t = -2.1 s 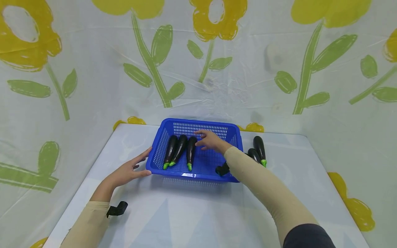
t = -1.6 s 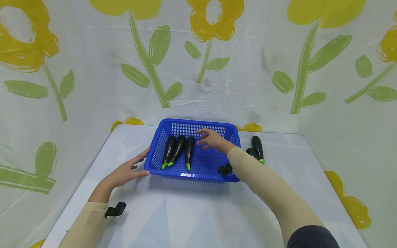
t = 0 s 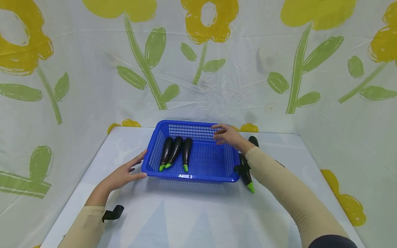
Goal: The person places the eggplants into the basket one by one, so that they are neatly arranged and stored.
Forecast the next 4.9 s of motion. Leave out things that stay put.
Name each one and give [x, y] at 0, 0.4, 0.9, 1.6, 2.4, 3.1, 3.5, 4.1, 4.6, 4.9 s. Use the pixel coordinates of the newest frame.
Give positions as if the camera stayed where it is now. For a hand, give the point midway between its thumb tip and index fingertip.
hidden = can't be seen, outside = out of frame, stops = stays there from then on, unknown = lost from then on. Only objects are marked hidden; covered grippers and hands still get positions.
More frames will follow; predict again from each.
right hand: [211, 132] [217, 130] [224, 130] [235, 129] [245, 132] [251, 137] [252, 140] stops

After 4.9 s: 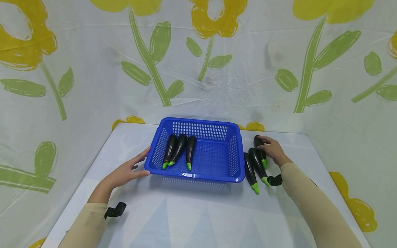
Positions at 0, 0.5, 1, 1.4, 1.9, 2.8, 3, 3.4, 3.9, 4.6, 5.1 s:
dark purple eggplant with green stem: [261, 149] [262, 150] [263, 149] [264, 147] [264, 147] [261, 145] [259, 144] [257, 142] [254, 141] [247, 136] [237, 136]
right hand: [258, 142] [260, 141] [262, 140] [264, 139] [263, 138] [260, 135] [258, 134] [255, 133] [253, 130] [246, 125] [235, 125]

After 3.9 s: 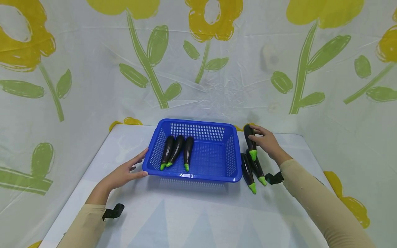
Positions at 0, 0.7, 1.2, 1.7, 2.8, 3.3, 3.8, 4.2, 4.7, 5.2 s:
dark purple eggplant with green stem: [251, 141] [244, 137] [234, 137] [225, 138] [210, 141] [207, 143] [204, 145] [203, 148] [201, 150] [199, 152]
right hand: [249, 131] [242, 126] [232, 126] [223, 129] [208, 131] [204, 132] [200, 136] [199, 138] [197, 142] [196, 145]

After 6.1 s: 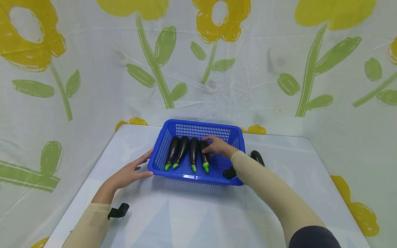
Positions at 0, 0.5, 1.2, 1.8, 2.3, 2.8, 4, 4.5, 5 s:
right hand: [201, 147] [202, 146] [207, 140] [216, 137] [225, 134] [235, 131] [255, 142] [257, 150] [256, 154]

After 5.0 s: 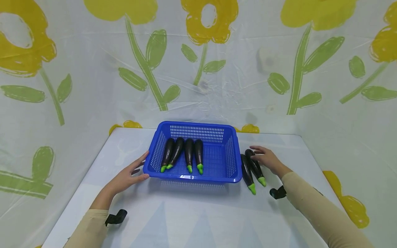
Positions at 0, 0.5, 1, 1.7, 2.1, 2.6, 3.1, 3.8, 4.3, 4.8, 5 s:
dark purple eggplant with green stem: [255, 166] [253, 165] [255, 164] [255, 158] [255, 158] [254, 154] [249, 151] [243, 148] [238, 147] [228, 147] [222, 147]
right hand: [250, 152] [249, 154] [251, 152] [253, 146] [252, 144] [252, 139] [249, 136] [243, 132] [237, 130] [227, 129] [223, 130]

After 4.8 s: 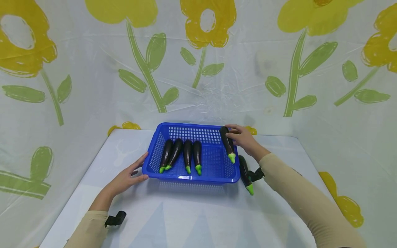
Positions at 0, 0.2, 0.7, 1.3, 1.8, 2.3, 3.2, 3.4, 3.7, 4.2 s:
dark purple eggplant with green stem: [228, 143] [223, 144] [216, 145] [210, 148] [210, 151] [207, 154] [206, 157] stops
right hand: [225, 131] [221, 131] [213, 134] [208, 137] [207, 139] [204, 143] [204, 145] [204, 145] stops

